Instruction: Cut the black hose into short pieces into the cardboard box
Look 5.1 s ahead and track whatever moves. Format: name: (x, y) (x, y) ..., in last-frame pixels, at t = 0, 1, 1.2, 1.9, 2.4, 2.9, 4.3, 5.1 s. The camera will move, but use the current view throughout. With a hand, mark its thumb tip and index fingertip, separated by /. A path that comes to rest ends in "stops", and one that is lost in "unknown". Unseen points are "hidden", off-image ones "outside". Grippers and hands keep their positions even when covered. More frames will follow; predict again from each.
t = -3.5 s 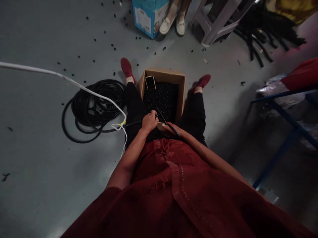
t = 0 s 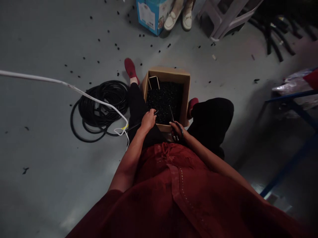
black hose: (156, 112) (134, 52) (145, 50) (167, 56) (169, 64) (168, 68) (168, 77) (169, 74)
large black scissors: (174, 124) (176, 117) (172, 122) (176, 94) (180, 68) (178, 75) (178, 87) (178, 84)
left hand: (155, 116)/(155, 112) (133, 59)/(134, 50) (144, 54)/(146, 49) (166, 61)/(168, 59) (167, 66)/(170, 66) (166, 69)/(169, 69) (167, 80)/(169, 78) (168, 76)/(170, 77)
right hand: (169, 122)/(171, 126) (169, 120)/(173, 117) (165, 121)/(169, 121) unknown

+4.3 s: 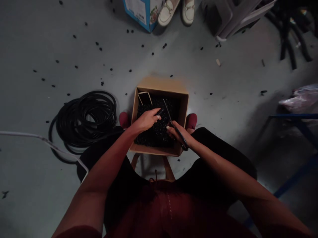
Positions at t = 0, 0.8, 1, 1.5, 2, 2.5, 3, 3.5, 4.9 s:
left hand: (158, 117)/(162, 112) (160, 115)/(163, 111) (160, 116)/(163, 112) (160, 117)/(159, 122) (158, 119)/(155, 123) (158, 114)/(157, 120) (160, 117)/(159, 121) (159, 119)/(157, 123) (158, 112)/(159, 115)
right hand: (165, 128)/(168, 128) (164, 129)/(167, 120) (165, 128)/(167, 122) (173, 128)/(172, 125) (169, 130)/(172, 133) (166, 130)/(167, 125) (165, 130)/(166, 126) (166, 130)/(170, 132) (165, 129)/(165, 120)

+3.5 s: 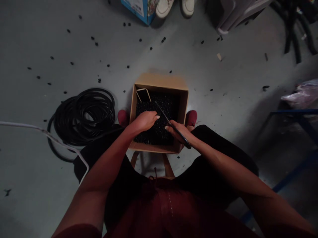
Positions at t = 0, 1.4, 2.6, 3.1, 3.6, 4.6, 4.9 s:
black hose: (159, 115) (157, 106) (157, 119) (156, 107) (158, 112) (156, 118) (153, 111)
left hand: (157, 117)/(155, 121) (156, 109)/(158, 112) (157, 121)/(156, 125) (154, 110)/(155, 115) (156, 115)/(156, 119) (156, 122)/(153, 125) (152, 114)/(149, 116)
right hand: (165, 128)/(169, 130) (163, 126)/(164, 118) (163, 131)/(168, 134) (166, 122)/(165, 121) (163, 128)/(164, 122) (166, 129)/(170, 131) (165, 125)/(167, 130)

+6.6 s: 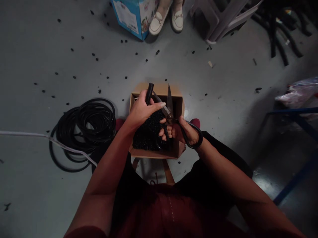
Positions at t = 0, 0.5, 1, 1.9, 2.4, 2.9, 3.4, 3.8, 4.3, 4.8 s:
black hose: (150, 92) (156, 94) (157, 96) (148, 87) (159, 98) (158, 102) (159, 104) (159, 104) (157, 108) (159, 112)
left hand: (162, 104)/(155, 94) (165, 105)/(160, 98) (163, 102)/(164, 100) (148, 91)/(150, 100) (157, 104)/(160, 106) (156, 105)/(159, 108) (157, 107)/(160, 106) (158, 107)/(160, 106) (157, 113)/(155, 117) (158, 116)/(155, 119)
right hand: (179, 113)/(160, 123) (178, 115)/(159, 123) (174, 120)/(159, 122) (177, 114)/(163, 119) (169, 123)/(165, 117) (166, 123)/(166, 115) (166, 123)/(165, 116) (166, 122)/(166, 118) (169, 124)/(168, 122) (166, 124)/(167, 120)

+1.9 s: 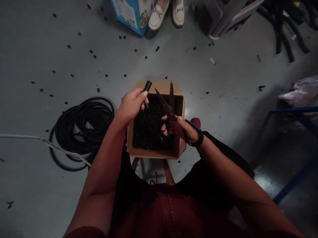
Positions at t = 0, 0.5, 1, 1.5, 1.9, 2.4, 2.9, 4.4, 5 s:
black hose: (147, 87) (158, 98) (157, 102) (158, 104) (158, 104) (157, 109) (158, 113) (157, 125) (160, 119)
large black scissors: (172, 116) (174, 119) (173, 120) (172, 120) (172, 121) (173, 122) (172, 123) (175, 135) (176, 131)
left hand: (147, 92)/(149, 100) (156, 104)/(160, 106) (155, 105)/(158, 109) (156, 108)/(159, 107) (157, 108)/(159, 107) (157, 113)/(154, 117) (158, 117)/(155, 120) (154, 133)/(154, 131) (159, 123)/(155, 123)
right hand: (177, 116)/(162, 120) (169, 124)/(165, 117) (166, 124)/(165, 116) (165, 124)/(165, 116) (165, 123)/(166, 119) (169, 125)/(168, 122) (166, 125)/(167, 121) (169, 137)/(172, 138) (171, 133)/(174, 135)

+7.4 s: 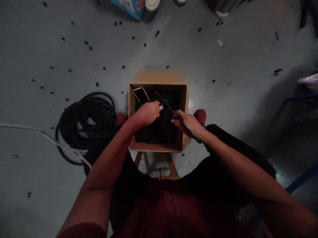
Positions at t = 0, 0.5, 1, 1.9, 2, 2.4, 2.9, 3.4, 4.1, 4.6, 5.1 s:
black hose: (162, 104) (158, 112) (156, 114) (159, 114) (158, 114) (159, 101) (166, 95) (169, 99) (151, 73) (150, 68) (152, 73)
large black scissors: (177, 117) (171, 124) (171, 125) (171, 125) (171, 124) (175, 120) (185, 92) (186, 87) (173, 94) (175, 95) (173, 97)
left hand: (161, 107)/(160, 114) (156, 117)/(154, 121) (155, 119)/(154, 122) (157, 119)/(154, 121) (156, 118)/(153, 122) (159, 106)/(161, 105) (164, 103)/(167, 89) (171, 107)/(173, 95) (150, 81)/(154, 74) (147, 75)/(151, 75) (149, 77)/(153, 75)
right hand: (172, 121)/(174, 120) (168, 128)/(171, 130) (168, 130)/(171, 131) (167, 129)/(171, 130) (167, 128)/(171, 131) (167, 120)/(171, 126) (173, 99)/(176, 93) (174, 92)/(176, 86) (166, 100)/(164, 97) (167, 100)/(166, 90) (165, 104)/(169, 94)

